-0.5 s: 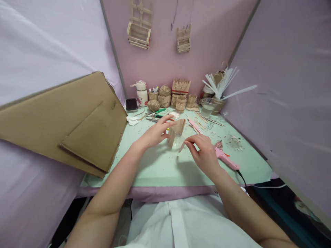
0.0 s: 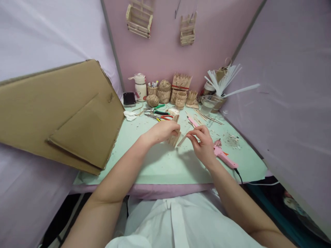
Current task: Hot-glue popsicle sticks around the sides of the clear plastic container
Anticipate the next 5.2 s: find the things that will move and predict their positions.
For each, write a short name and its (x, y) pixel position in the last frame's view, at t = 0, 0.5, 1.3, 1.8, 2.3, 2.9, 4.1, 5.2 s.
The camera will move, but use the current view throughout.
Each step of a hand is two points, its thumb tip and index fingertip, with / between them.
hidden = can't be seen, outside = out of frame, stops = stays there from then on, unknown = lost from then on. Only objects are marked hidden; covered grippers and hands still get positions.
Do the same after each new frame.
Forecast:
left hand: (175, 133)/(175, 137) (173, 134)/(176, 136) (176, 136)/(177, 135) (179, 136)/(177, 135) (177, 136)/(177, 134) (181, 135)/(178, 135) (181, 135)/(177, 135) (178, 134)/(177, 135)
right hand: (188, 134)/(186, 136) (185, 133)/(184, 136) (183, 132)/(182, 134) (182, 133)/(182, 134) (180, 140)/(182, 127) (179, 143)/(180, 131) (181, 141)/(181, 127) (181, 140)/(180, 131)

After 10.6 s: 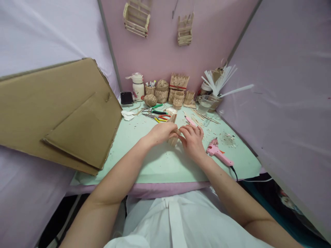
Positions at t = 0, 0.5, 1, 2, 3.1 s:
left hand: (176, 134)/(174, 135) (175, 133)/(177, 122) (172, 146)/(171, 123) (170, 145)/(171, 128) (174, 144)/(159, 119)
right hand: (180, 135)/(177, 131) (185, 133)/(187, 120) (174, 144)/(189, 121) (174, 144)/(189, 123) (175, 122)/(176, 108)

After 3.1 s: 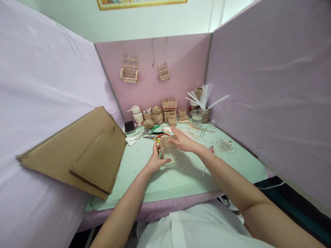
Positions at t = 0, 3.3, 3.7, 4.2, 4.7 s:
wooden popsicle stick: hidden (191, 126) (191, 124) (185, 156) (182, 170)
left hand: (171, 159)/(156, 139) (174, 156)/(159, 138) (164, 152)/(154, 138) (173, 164)/(173, 160) (168, 167)/(171, 168)
right hand: (166, 140)/(167, 128) (188, 129)/(190, 127) (195, 126)/(195, 127) (197, 159)/(196, 161) (206, 147)/(204, 150)

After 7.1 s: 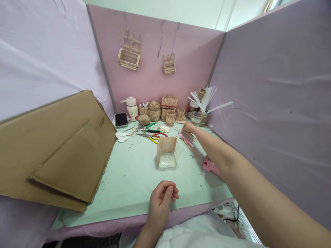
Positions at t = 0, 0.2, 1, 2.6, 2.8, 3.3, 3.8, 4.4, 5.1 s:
pink hot glue gun: (210, 166) (210, 166) (210, 166) (210, 166) (210, 166) (212, 167) (203, 174) (185, 188) (185, 188)
wooden popsicle stick: hidden hidden hidden (179, 193) (178, 193) (157, 178) stops
left hand: (172, 184)/(176, 188) (172, 184)/(176, 188) (174, 185)/(176, 188) (168, 187)/(167, 184) (166, 187)/(164, 183) (148, 179)/(147, 176) (150, 181)/(149, 179) (151, 184)/(151, 181) (152, 184)/(151, 182)

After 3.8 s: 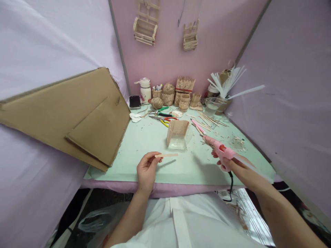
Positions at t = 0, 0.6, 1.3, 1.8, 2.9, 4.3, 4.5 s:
pink hot glue gun: (212, 159) (192, 167) (191, 166) (192, 166) (199, 162) (204, 157) (224, 152)

